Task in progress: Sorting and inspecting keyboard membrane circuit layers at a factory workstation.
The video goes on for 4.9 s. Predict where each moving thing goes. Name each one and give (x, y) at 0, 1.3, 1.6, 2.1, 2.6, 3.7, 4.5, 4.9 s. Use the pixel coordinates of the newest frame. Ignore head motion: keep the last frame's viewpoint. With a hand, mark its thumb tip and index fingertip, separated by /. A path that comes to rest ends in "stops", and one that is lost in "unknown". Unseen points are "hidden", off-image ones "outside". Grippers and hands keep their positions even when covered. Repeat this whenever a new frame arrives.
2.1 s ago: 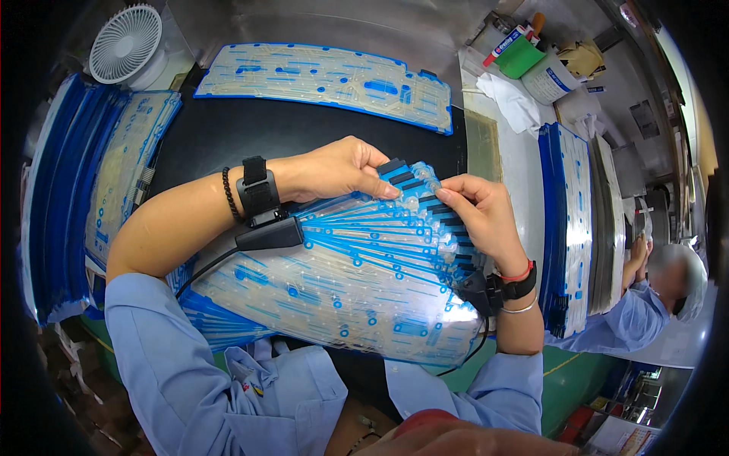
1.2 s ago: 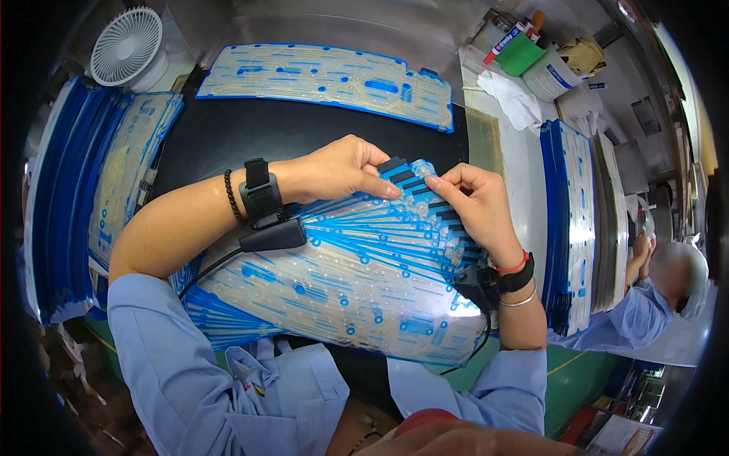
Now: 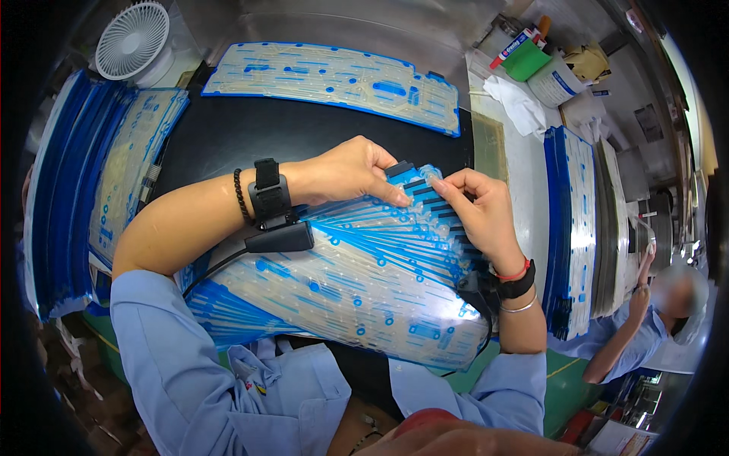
stack of blue-edged keyboard membrane sheets: (352, 278) (354, 281) (354, 280) (368, 207) (360, 180) (331, 72) stops
left hand: (405, 202)/(405, 194) (403, 207)/(399, 196) (395, 209)/(393, 198) (220, 241)/(220, 192) (303, 198)/(315, 163) unknown
right hand: (436, 185)/(440, 192) (441, 189)/(441, 191) (444, 193)/(443, 197) (573, 201)/(547, 140) (459, 184)/(487, 112) (439, 92)/(439, 85) (453, 96)/(470, 79) (454, 94)/(469, 77)

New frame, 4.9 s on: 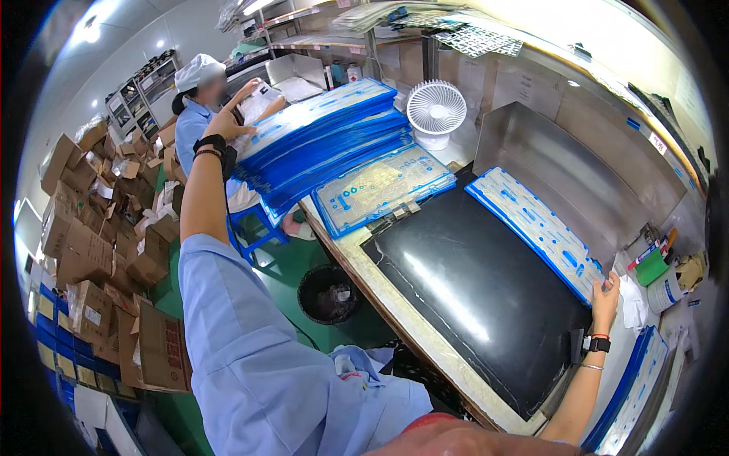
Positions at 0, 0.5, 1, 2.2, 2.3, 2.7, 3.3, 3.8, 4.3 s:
stack of blue-edged keyboard membrane sheets: (310, 116) (309, 126) (300, 141) (531, 274) (546, 275) (558, 268) (546, 267) (531, 277) (531, 279)
left hand: (257, 130)/(236, 133) (260, 145)/(239, 156) (260, 176)/(268, 157) (439, 230)/(436, 181) (433, 269)/(440, 222) (396, 225)/(406, 194) (468, 217)/(460, 156) (462, 204)/(471, 161) (465, 215)/(476, 191)
right hand: (597, 283)/(612, 273) (599, 283)/(613, 272) (532, 263)/(543, 232) (606, 339)/(615, 331) (615, 344)/(620, 339) (613, 345)/(623, 333) (604, 354)/(614, 339) (607, 346)/(618, 322) (602, 351)/(620, 329)

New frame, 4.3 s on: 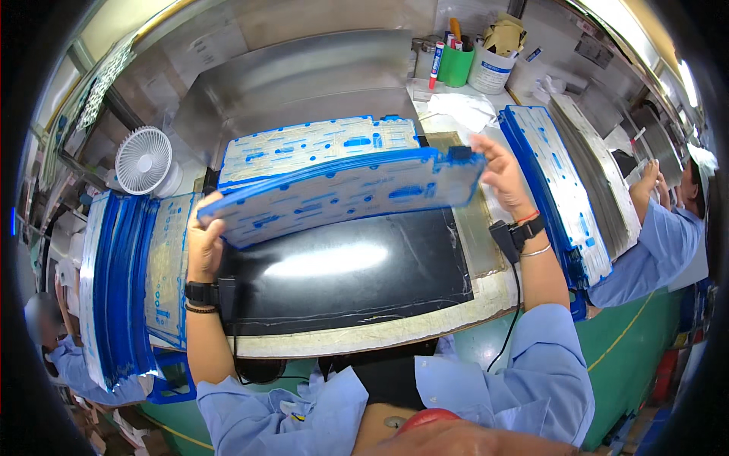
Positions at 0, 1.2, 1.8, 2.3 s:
stack of blue-edged keyboard membrane sheets: (342, 194) (317, 204) (325, 189) (324, 195)
left hand: (226, 226)/(218, 193) (188, 198)/(197, 185) (201, 199)/(203, 189) (189, 203)/(187, 188)
right hand: (474, 178)/(472, 143) (375, 213)/(348, 157) (423, 178)/(429, 143) (426, 190)/(424, 127)

